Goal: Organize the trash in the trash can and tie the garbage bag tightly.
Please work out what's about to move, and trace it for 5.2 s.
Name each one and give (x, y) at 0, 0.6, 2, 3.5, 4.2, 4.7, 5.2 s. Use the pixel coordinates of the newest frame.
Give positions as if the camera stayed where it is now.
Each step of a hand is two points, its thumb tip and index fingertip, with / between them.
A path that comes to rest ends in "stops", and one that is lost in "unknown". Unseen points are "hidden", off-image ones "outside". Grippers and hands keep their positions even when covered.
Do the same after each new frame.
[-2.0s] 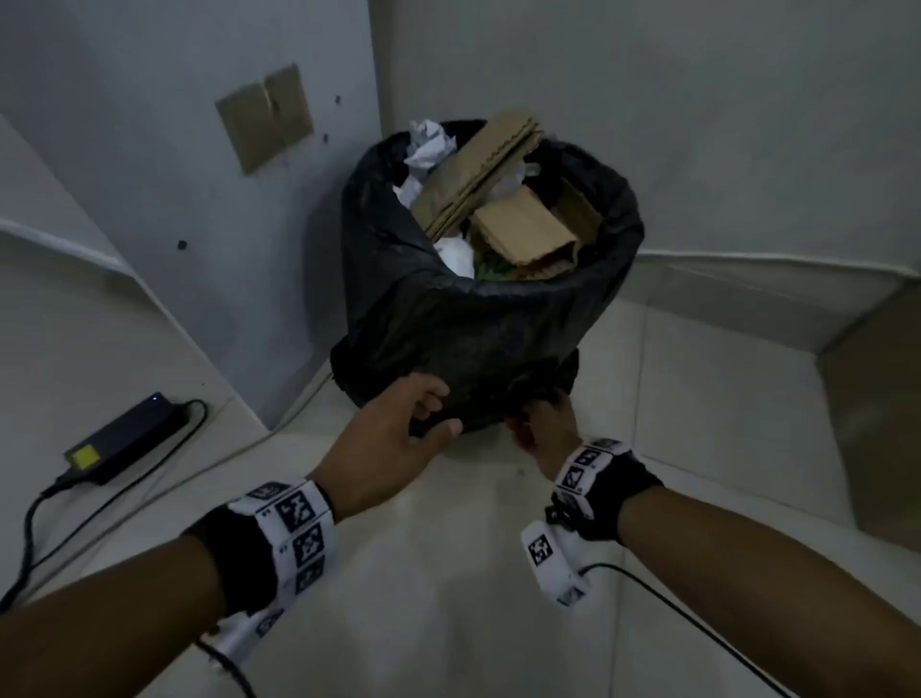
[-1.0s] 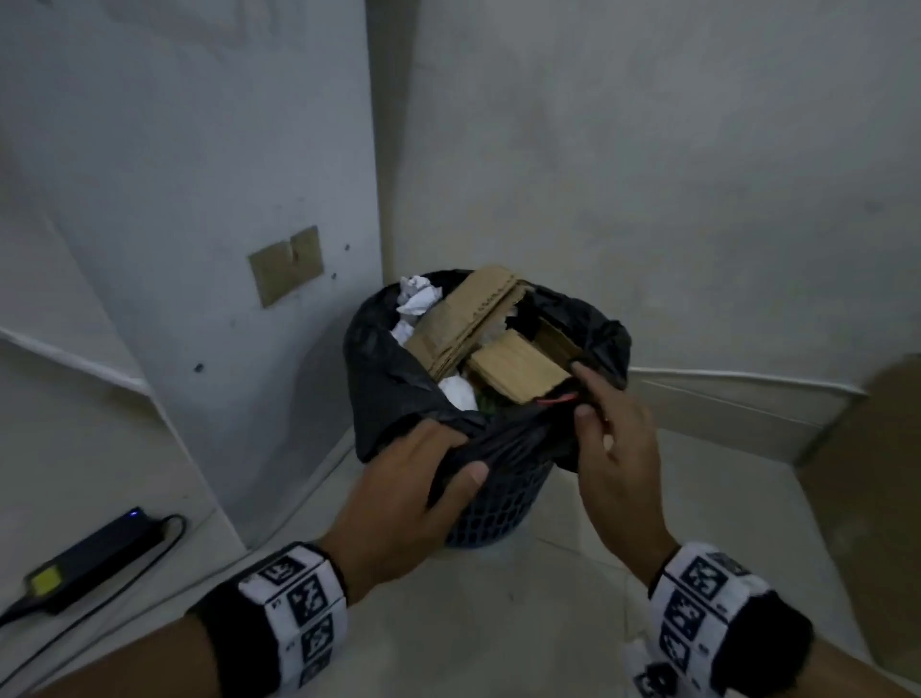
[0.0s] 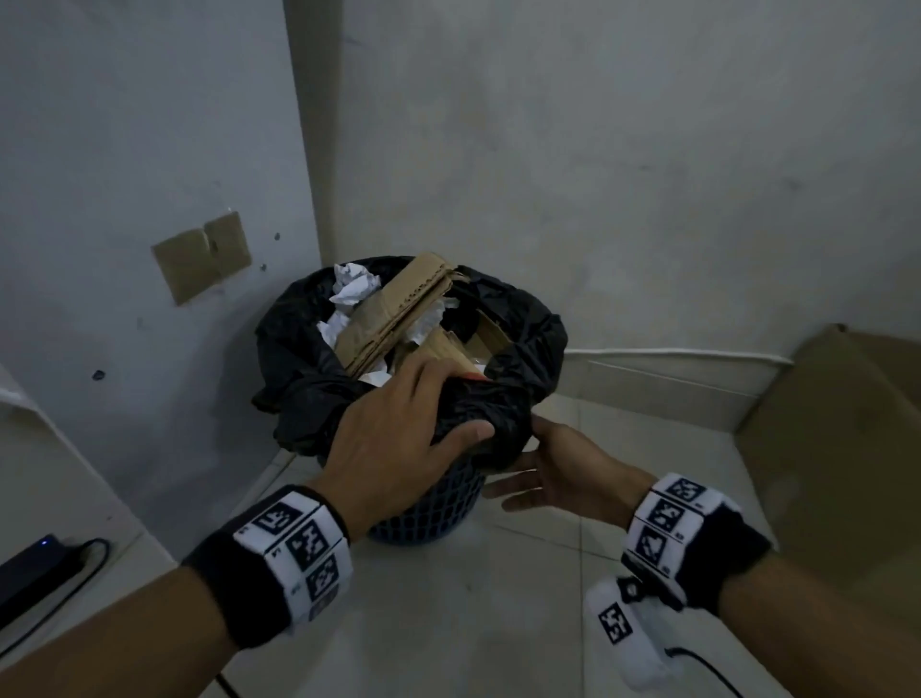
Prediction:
black garbage bag with red drawstring: (413, 377) (410, 357) (406, 370) (429, 358) (422, 341) (437, 352) (432, 355)
blue plastic mesh trash can: (429, 501) (429, 501) (429, 501) (434, 485) (425, 479) (429, 479) (414, 476)
left hand: (492, 419)/(466, 375) (482, 441)/(450, 405) (454, 396)/(425, 431) (425, 390)/(396, 438) (449, 378)/(458, 366) (452, 412)/(402, 435) (331, 368)/(329, 380)
right hand: (522, 408)/(491, 434) (555, 302)/(544, 292) (566, 305)/(560, 297) (532, 316)/(522, 325) (480, 355)/(476, 362) (580, 364)/(583, 346) (491, 380)/(491, 373)

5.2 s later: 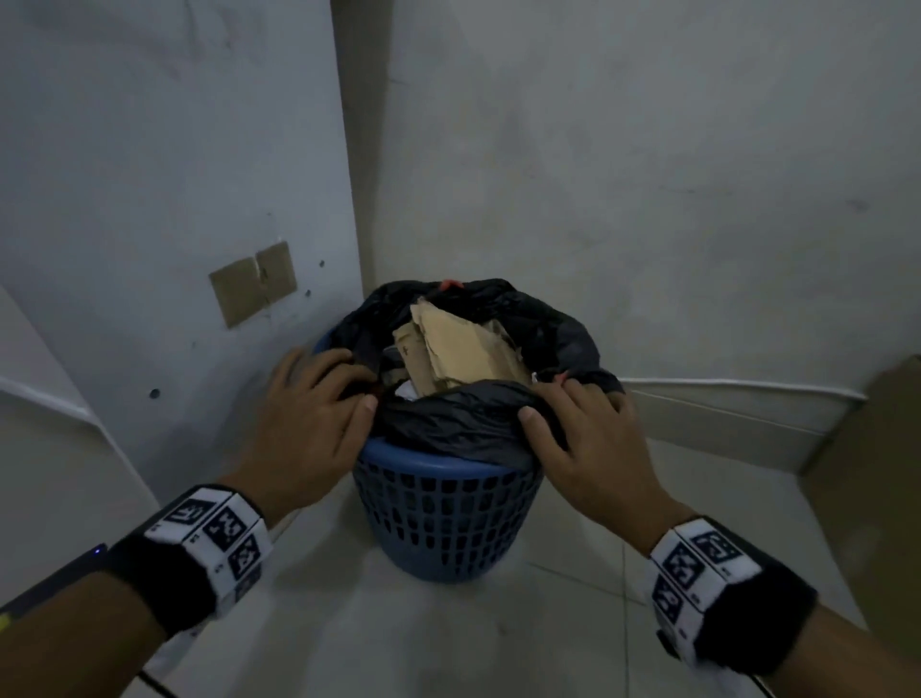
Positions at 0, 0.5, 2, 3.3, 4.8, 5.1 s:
black garbage bag with red drawstring: (468, 381) (446, 378) (462, 373) (429, 374) (440, 367) (439, 369)
blue plastic mesh trash can: (446, 507) (459, 530) (472, 518) (435, 520) stops
left hand: (367, 393)/(365, 404) (512, 456)/(524, 402) (523, 433)/(516, 398) (485, 395)/(461, 430) (540, 358)/(559, 296) (593, 300)/(584, 319)
right hand: (528, 409)/(528, 401) (600, 341)/(586, 327) (588, 348)/(593, 342) (529, 385)/(527, 358) (606, 289)/(590, 313) (622, 271)/(594, 294)

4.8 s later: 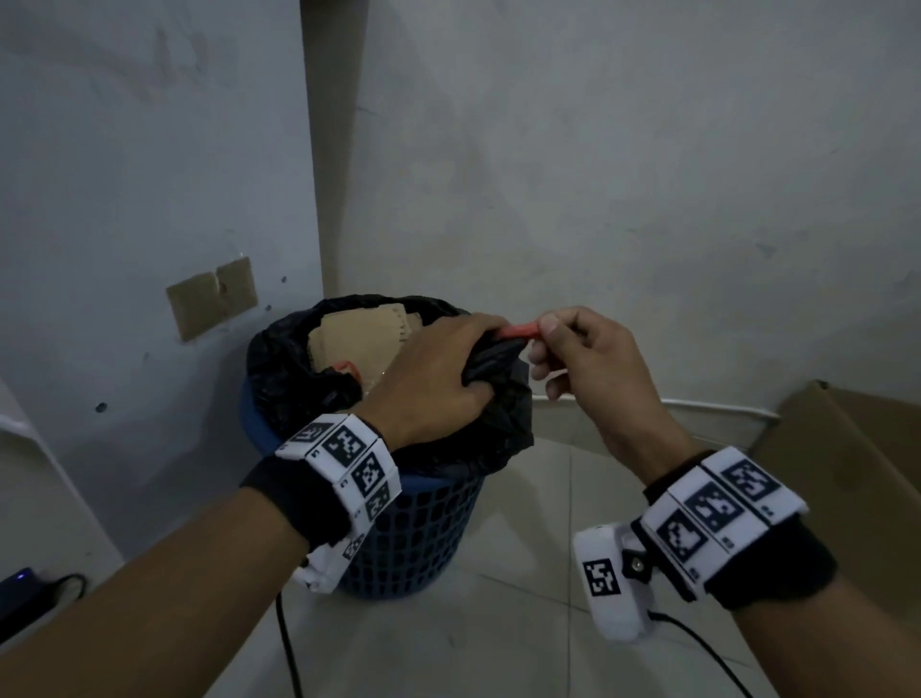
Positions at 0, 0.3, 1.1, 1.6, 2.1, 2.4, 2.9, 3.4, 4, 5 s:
black garbage bag with red drawstring: (396, 386) (395, 388) (409, 381) (393, 378) (398, 376) (385, 386) (389, 380) (385, 402) (380, 420) (378, 424)
large folded cardboard piece: (363, 343) (363, 343) (363, 343) (366, 355) (336, 356) (334, 348) (346, 364) (352, 379) (337, 397) (338, 393)
left hand: (488, 379)/(507, 323) (535, 329)/(528, 344) (445, 376)/(457, 365) (383, 370)/(372, 326) (311, 384)/(304, 365) (195, 320)/(225, 314) (228, 331)/(210, 312) (200, 284)/(203, 293) (237, 305)/(251, 324) (242, 375)/(255, 333)
right hand: (548, 318)/(534, 339) (561, 303)/(536, 323) (602, 350)/(601, 370) (482, 361)/(470, 339) (371, 380)/(357, 328) (354, 389)/(355, 327) (373, 372)/(389, 304) (382, 400)/(392, 336) (400, 381)/(352, 353) (400, 400)/(379, 352)

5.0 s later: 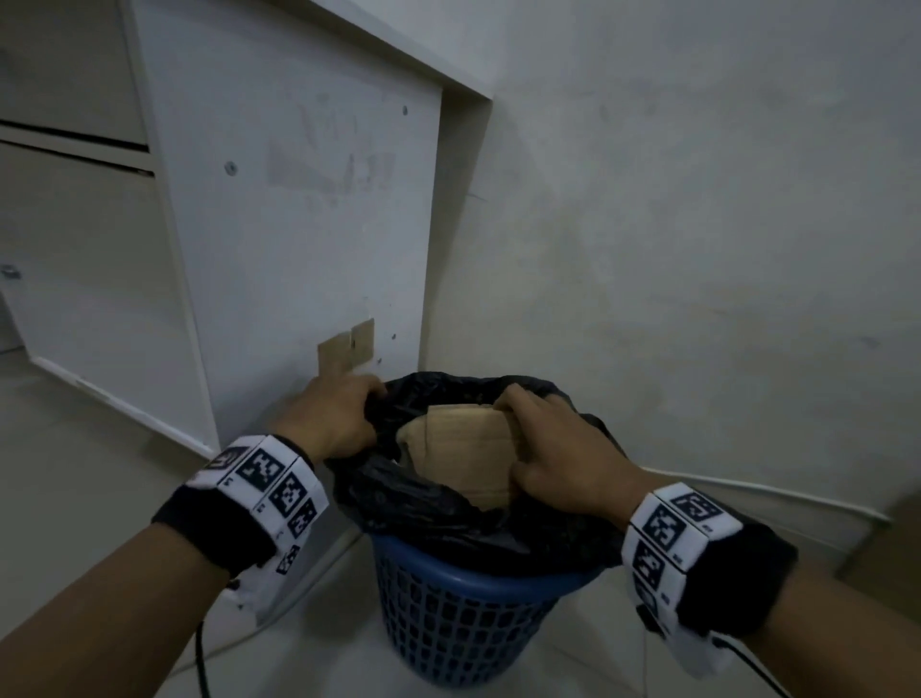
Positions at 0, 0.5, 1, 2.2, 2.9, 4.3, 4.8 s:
black garbage bag with red drawstring: (482, 482) (482, 450) (482, 459) (515, 450) (510, 455) (494, 446) (517, 449)
left hand: (375, 426)/(385, 389) (403, 327)/(406, 340) (418, 366)/(435, 355) (429, 376)/(420, 365) (426, 354)/(414, 374) (396, 351)/(419, 370) (498, 337)/(530, 354)
right hand: (513, 465)/(497, 419) (475, 463)/(464, 394) (521, 409)/(511, 391) (456, 389)/(463, 376) (464, 398)/(433, 363) (480, 425)/(481, 422) (609, 444)/(606, 443)

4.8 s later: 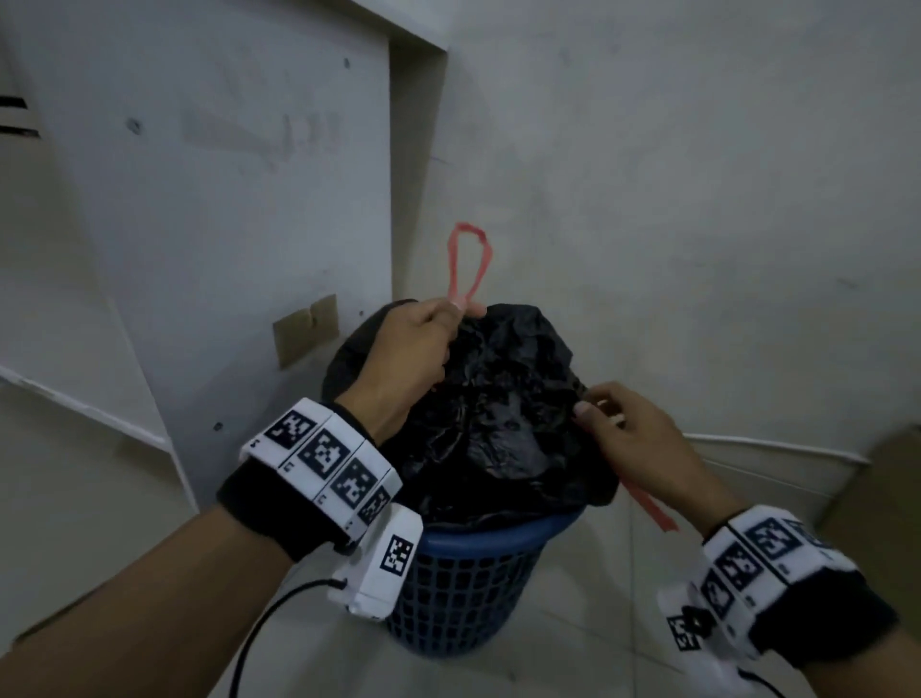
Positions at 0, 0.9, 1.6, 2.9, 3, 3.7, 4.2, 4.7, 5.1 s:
black garbage bag with red drawstring: (482, 414) (478, 413) (484, 418) (474, 419) (474, 418) (460, 418) (462, 421) (467, 422) (475, 416)
left hand: (453, 297)/(487, 313) (575, 397)/(587, 420) (507, 316)/(549, 332) (472, 371)/(491, 355) (471, 372)/(493, 349) (491, 382)/(542, 331) (507, 395)/(497, 389) (501, 364)/(478, 403) (385, 292)/(371, 324)
right hand: (579, 403)/(578, 403) (586, 325)/(568, 348) (536, 355)/(528, 358) (583, 324)/(557, 392) (598, 307)/(550, 400) (541, 346)/(542, 407) (517, 366)/(554, 417) (559, 354)/(589, 405) (588, 330)/(613, 379)

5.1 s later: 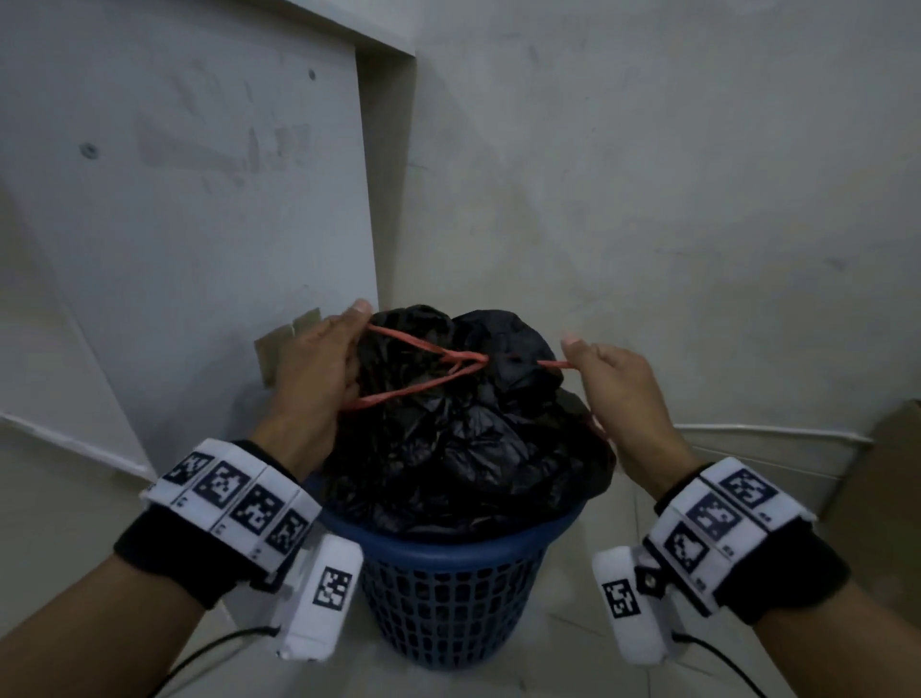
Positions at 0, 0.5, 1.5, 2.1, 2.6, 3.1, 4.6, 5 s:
left hand: (360, 303)/(348, 337) (287, 332)/(280, 351) (438, 272)/(495, 370) (483, 299)/(489, 379) (440, 300)/(445, 367) (513, 347)/(511, 384) (579, 414)/(550, 390) (488, 315)/(510, 335)
right hand: (572, 328)/(600, 377) (599, 333)/(624, 369) (488, 328)/(491, 300) (536, 309)/(537, 295) (532, 303)/(537, 296) (497, 309)/(504, 304) (529, 324)/(530, 326) (521, 312)/(512, 319)

